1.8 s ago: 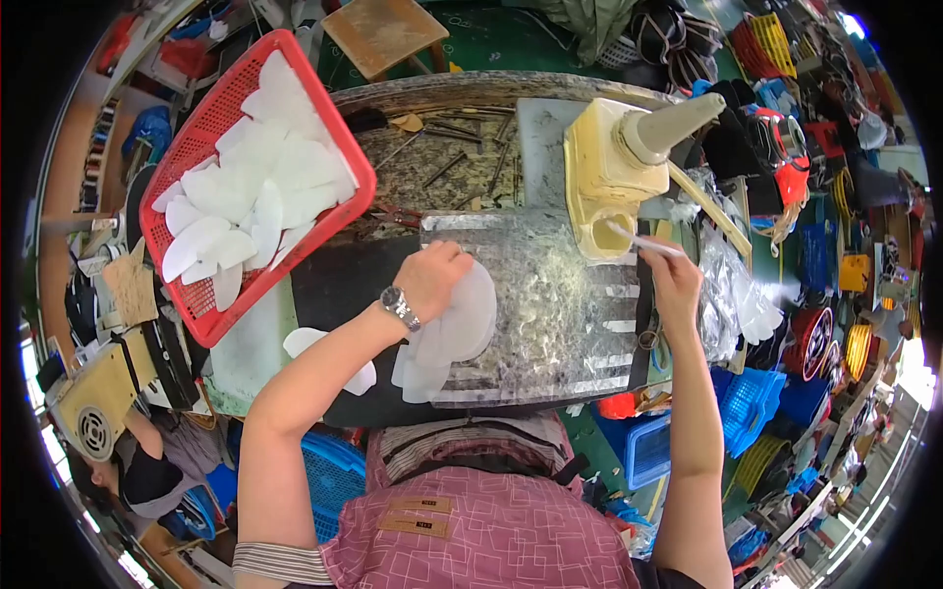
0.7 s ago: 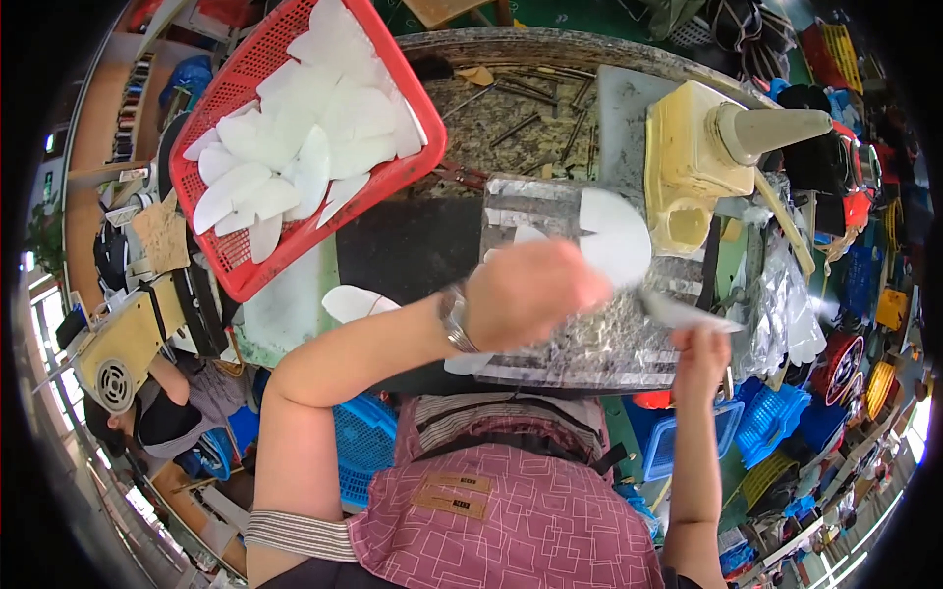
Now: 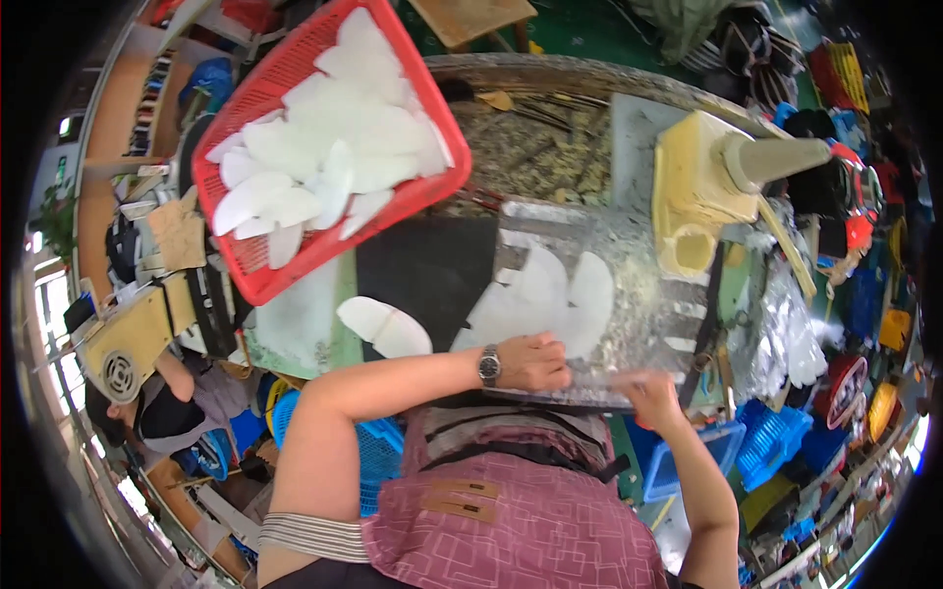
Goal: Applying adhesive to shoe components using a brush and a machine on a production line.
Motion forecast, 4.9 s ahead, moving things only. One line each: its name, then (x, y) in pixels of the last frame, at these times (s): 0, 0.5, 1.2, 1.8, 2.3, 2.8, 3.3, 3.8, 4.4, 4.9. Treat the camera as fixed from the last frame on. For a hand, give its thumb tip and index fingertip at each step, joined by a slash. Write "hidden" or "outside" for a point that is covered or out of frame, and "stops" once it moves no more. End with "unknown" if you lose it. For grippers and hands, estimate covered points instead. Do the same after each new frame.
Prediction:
white glue brush: (626, 378) (733, 276) (540, 334) (718, 274) (604, 309) (692, 311) (732, 264) (565, 295) (687, 313) (651, 287)
white notched half-moon piece: (542, 292) (542, 292) (535, 301) (581, 277) (586, 280) (475, 245) hidden hidden hidden hidden
white notched half-moon piece: hidden hidden hidden (530, 290) (530, 290) (530, 290) (516, 307) (523, 302) (585, 258) (575, 293)
left hand: (552, 375)/(558, 372) (452, 242)/(443, 196) (529, 244)/(540, 244) (555, 343)/(573, 341) (554, 356)/(565, 356) (371, 338)/(390, 344) (505, 300)/(536, 262) (519, 249)/(524, 246) (557, 352)/(569, 347) (545, 362)/(550, 363)
right hand: (620, 389)/(615, 381) (741, 288)/(736, 287) (562, 334)/(551, 320) (723, 285)/(720, 278) (623, 297)/(615, 290) (707, 322)/(703, 311) (743, 273)/(737, 272) (557, 316)/(547, 307) (687, 326)/(681, 322) (641, 298)/(639, 286)

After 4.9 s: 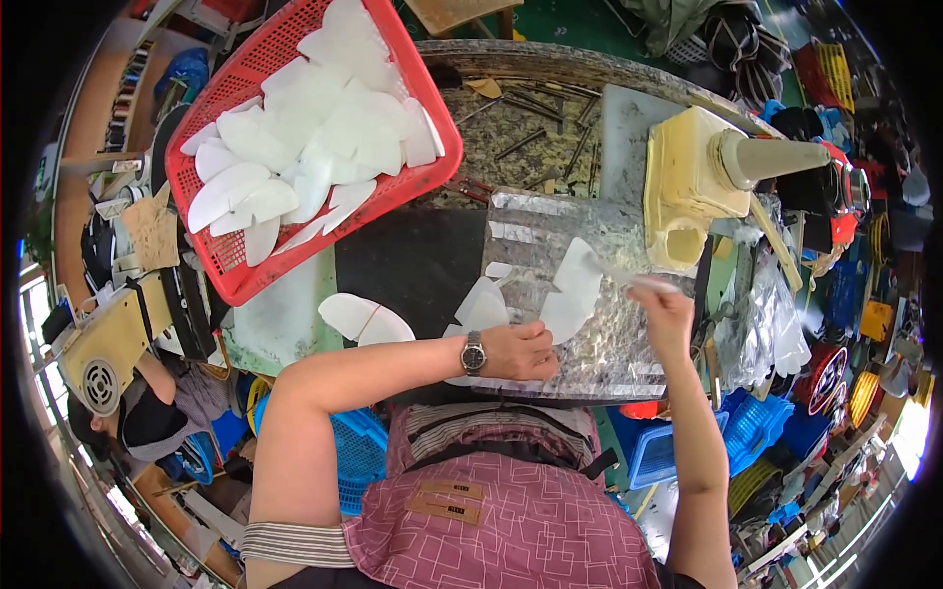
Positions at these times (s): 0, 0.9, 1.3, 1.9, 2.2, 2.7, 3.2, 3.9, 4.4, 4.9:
white glue brush: (645, 283) (732, 262) (689, 287) (625, 297) (636, 301) (666, 312) (559, 326) (613, 300) (616, 355) (733, 267)
white notched half-moon piece: (483, 314) (483, 314) (498, 328) (519, 295) (521, 299) (547, 309) (549, 297) (586, 296) (573, 287) hidden
left hand: (539, 358)/(545, 359) (481, 311)/(508, 271) (506, 287)/(504, 274) (518, 248)/(520, 228) (513, 273)/(524, 244) (528, 273)/(534, 258) (533, 236)/(551, 225) (552, 363)/(567, 361) (538, 347)/(541, 344) (431, 306)/(426, 253)
right hand: (636, 293)/(634, 282) (743, 267)/(734, 268) (714, 293)/(704, 290) (645, 298)/(632, 297) (655, 305)/(644, 300) (674, 322)/(671, 313) (576, 333)/(561, 324) (620, 300)/(612, 290) (624, 364)/(617, 365) (744, 275)/(736, 274)

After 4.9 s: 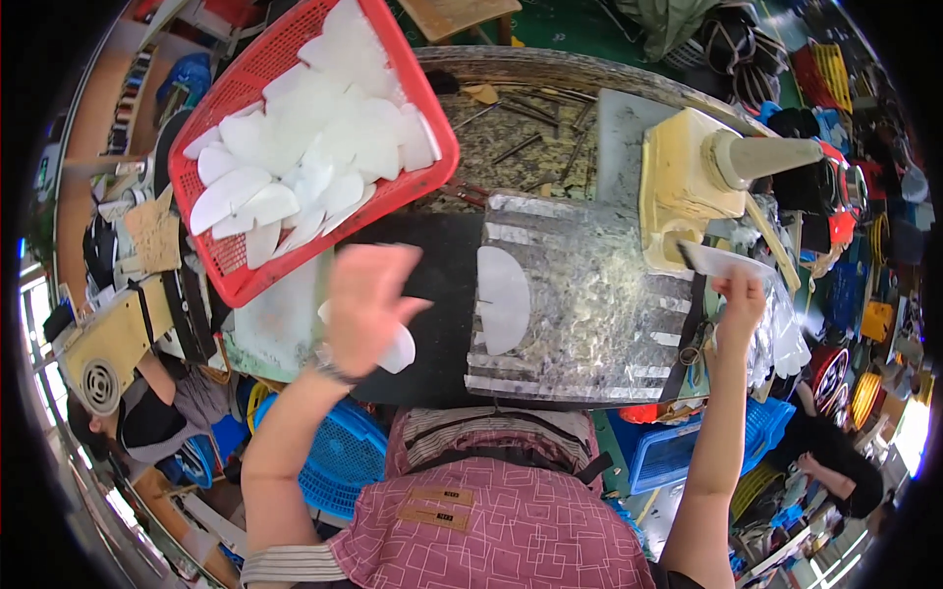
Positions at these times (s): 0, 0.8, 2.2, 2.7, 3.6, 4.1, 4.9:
white glue brush: (722, 262) (516, 358) (647, 302) (704, 255) (705, 237) (705, 237) (729, 267)
stack of white half-moon pieces: (376, 337) (376, 337) (376, 337) (382, 336) (407, 357) (475, 352) (494, 338)
thin rubber band: (362, 328) (362, 328) (362, 328) (376, 331) (422, 370) (630, 447) hidden
left hand: (417, 309)/(410, 257) (484, 258)/(486, 241) (334, 262)/(295, 218) (357, 335)/(339, 308) (388, 338)/(383, 307) (503, 310)/(475, 304) (505, 276)/(511, 261)
right hand: (733, 270)/(725, 270) (545, 363)/(529, 354) (666, 314)/(660, 308) (710, 265)/(711, 259) (483, 384)/(470, 372) (643, 453)/(654, 442) (744, 265)/(735, 263)

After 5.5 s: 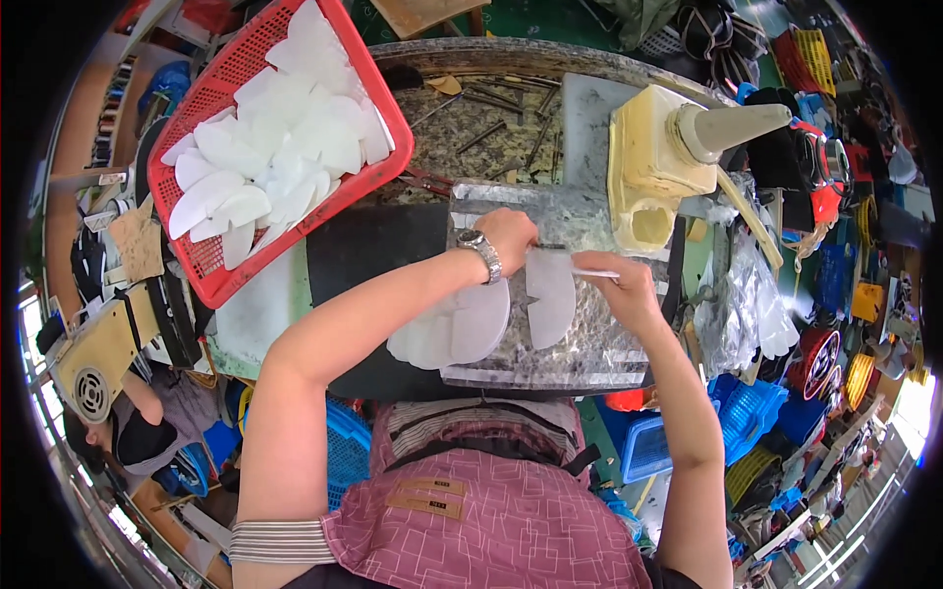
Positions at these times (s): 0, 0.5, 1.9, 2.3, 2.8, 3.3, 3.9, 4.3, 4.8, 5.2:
white glue brush: (581, 268) (636, 341) (686, 238) (632, 272) (539, 335) (681, 316) (631, 315) (622, 373) (675, 235) (553, 336)
white notched half-moon piece: (551, 299) (569, 282) hidden hidden hidden hidden hidden hidden hidden hidden
white notched half-moon piece: hidden hidden (479, 308) (524, 309) (528, 307) (613, 319) (593, 312) (596, 313) hidden hidden
left hand: (521, 245)/(524, 247) (549, 261)/(552, 254) (449, 258)/(450, 213) (518, 262)/(520, 258) (518, 254)/(525, 254) (558, 376)/(579, 367) (556, 380)/(563, 377) (559, 375)/(561, 374) (343, 227)/(331, 196) (529, 265)/(532, 252)
right hand: (581, 292)/(572, 282) (628, 349)/(623, 340) (700, 247)/(694, 246) (651, 281)/(644, 271) (558, 336)/(548, 326) (672, 331)/(667, 323) (623, 331)/(616, 321) (643, 368)/(637, 364) (682, 245)/(682, 239) (585, 314)/(575, 302)

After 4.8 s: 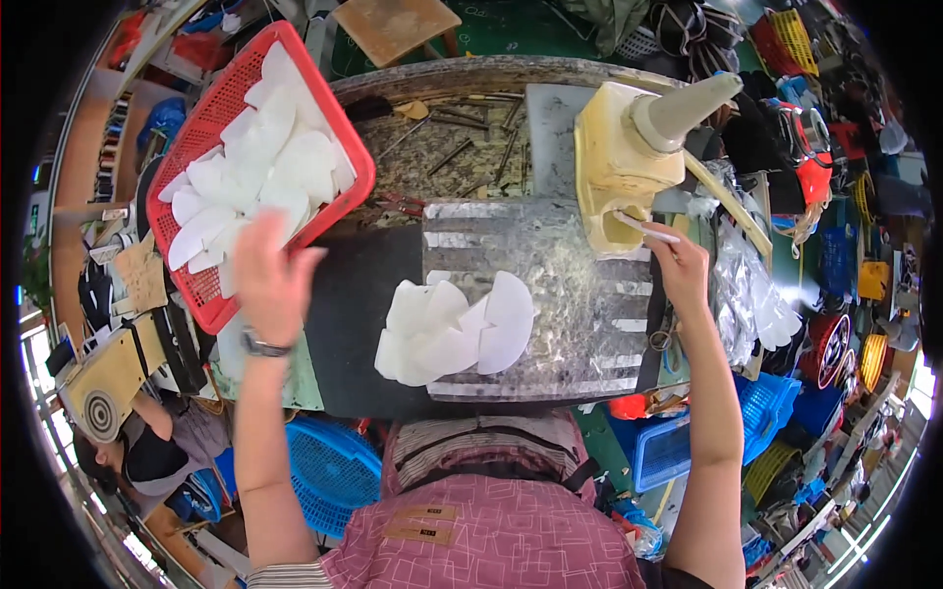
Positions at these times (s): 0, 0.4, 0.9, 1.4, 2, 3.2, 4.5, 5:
white glue brush: (648, 230) (535, 345) (527, 398) (598, 278) (669, 289) (549, 274) (564, 398) (668, 243)
white notched half-moon piece: (505, 321) (510, 324) (506, 326) (567, 309) (369, 205) hidden hidden hidden
white notched half-moon piece: hidden hidden hidden (478, 328) (478, 328) (517, 304) (543, 307) (297, 200)
left hand: (318, 253)/(302, 225) (509, 277)/(511, 265) (509, 283)/(513, 278) (540, 379)/(548, 374) (332, 317)/(331, 327) (495, 248)/(510, 238) (511, 390)/(513, 387) (221, 256)/(211, 248)
right hand: (660, 240)/(660, 234) (566, 321)/(555, 310) (553, 390)/(543, 382) (606, 300)/(601, 289) (683, 301)/(675, 290) (554, 289)/(546, 277) (581, 397)/(573, 390) (685, 257)/(677, 254)

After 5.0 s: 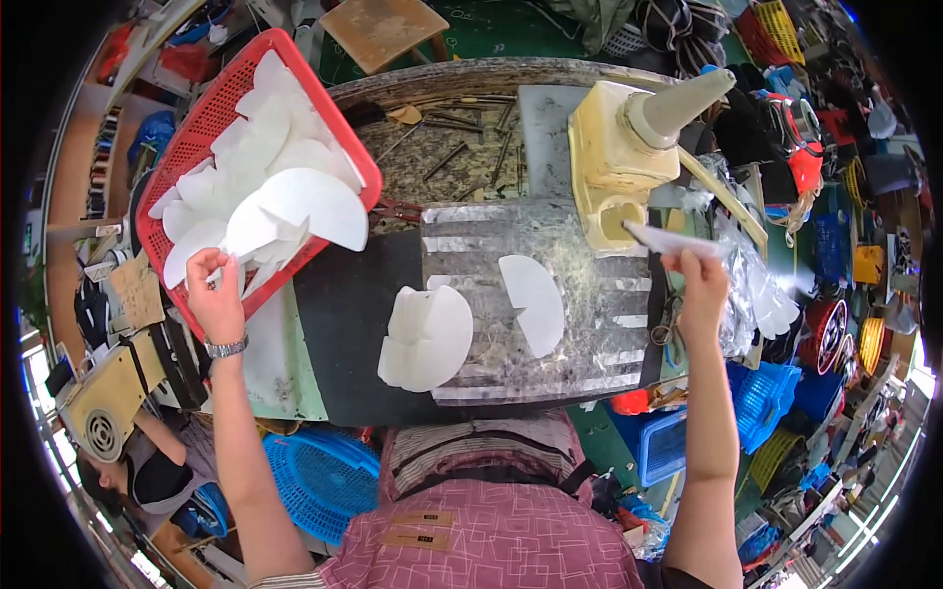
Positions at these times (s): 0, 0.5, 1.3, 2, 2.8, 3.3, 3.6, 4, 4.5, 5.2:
white glue brush: (672, 241) (669, 249) (639, 274) (676, 247) (639, 360) (568, 357) (599, 372) (664, 242) (557, 294) (584, 356)
white notched half-moon piece: (299, 206) (279, 210) (291, 184) hidden hidden hidden hidden hidden hidden hidden
white notched half-moon piece: (535, 305) (535, 305) (535, 305) (547, 328) (552, 314) (555, 310) (557, 310) hidden hidden hidden
white notched half-moon piece: hidden hidden hidden hidden hidden (524, 291) (524, 291) (524, 291) (545, 307) (544, 307)
left hand: (223, 265)/(213, 257) (191, 266)/(179, 255) (329, 211)/(312, 196) (532, 296)/(542, 284) (537, 323)/(548, 298) (531, 388)/(533, 385) (537, 385)/(536, 384) (338, 200)/(315, 177) (512, 279)/(522, 260) (517, 282)/(515, 272)
right hand: (689, 255)/(681, 252) (682, 256)/(672, 255) (652, 280)/(643, 282) (673, 258)/(665, 259) (636, 369)/(631, 361) (593, 336)/(585, 329) (611, 370)/(605, 369) (677, 252)/(669, 247) (581, 296)/(572, 287) (607, 353)/(596, 349)

